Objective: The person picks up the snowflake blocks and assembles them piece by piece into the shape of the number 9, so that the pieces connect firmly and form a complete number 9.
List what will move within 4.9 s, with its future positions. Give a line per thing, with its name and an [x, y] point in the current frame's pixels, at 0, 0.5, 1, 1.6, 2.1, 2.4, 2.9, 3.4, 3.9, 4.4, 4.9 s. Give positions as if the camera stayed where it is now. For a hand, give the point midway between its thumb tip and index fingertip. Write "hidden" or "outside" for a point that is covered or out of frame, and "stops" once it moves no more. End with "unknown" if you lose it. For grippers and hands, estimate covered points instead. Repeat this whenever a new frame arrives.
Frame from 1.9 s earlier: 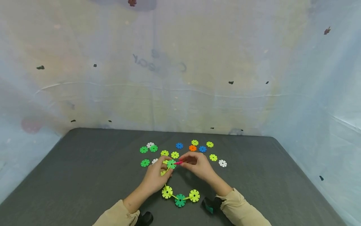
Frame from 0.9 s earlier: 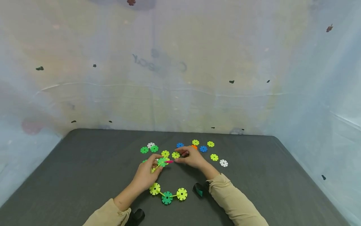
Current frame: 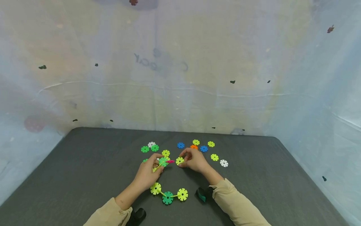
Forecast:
curved chain of snowflake blocks: [156, 188] [156, 188] [157, 189] [157, 190] [157, 190] [157, 190] [157, 190] [160, 192] [163, 193] [166, 198] [169, 199]
left hand: [162, 163] [162, 164] [163, 164] [164, 165] [164, 165] [165, 165] [165, 165] [167, 167] [168, 166] [173, 166] [175, 163]
right hand: [177, 162] [177, 168] [179, 164] [178, 162] [178, 161] [179, 162] [179, 161] [178, 161] [179, 161] [179, 160] [184, 159]

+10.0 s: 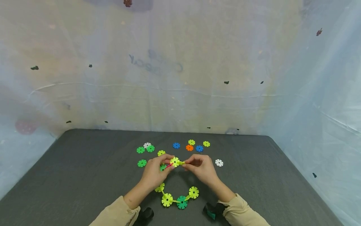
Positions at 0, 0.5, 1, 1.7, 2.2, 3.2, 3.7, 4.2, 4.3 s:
yellow snowflake block: [175, 162] [173, 159] [168, 159] [167, 159] [168, 159] [169, 161] stops
yellow snowflake block: [181, 163] [181, 159] [176, 159] [175, 158] [176, 159] stops
white snowflake block: [219, 163] [219, 163] [218, 162] [218, 162] [207, 166] [189, 160] [184, 160] stops
right hand: [181, 166] [184, 162] [198, 159] [210, 163] [206, 168] [189, 159] [184, 160] stops

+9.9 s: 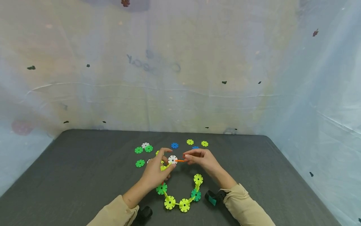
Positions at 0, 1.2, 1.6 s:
curved chain of snowflake blocks: [184, 205] [188, 191] [187, 192]
orange snowflake block: [181, 161] [174, 160] [174, 161]
blue snowflake block: [195, 148] [193, 152] [191, 155]
right hand: [182, 156] [193, 154] [191, 156]

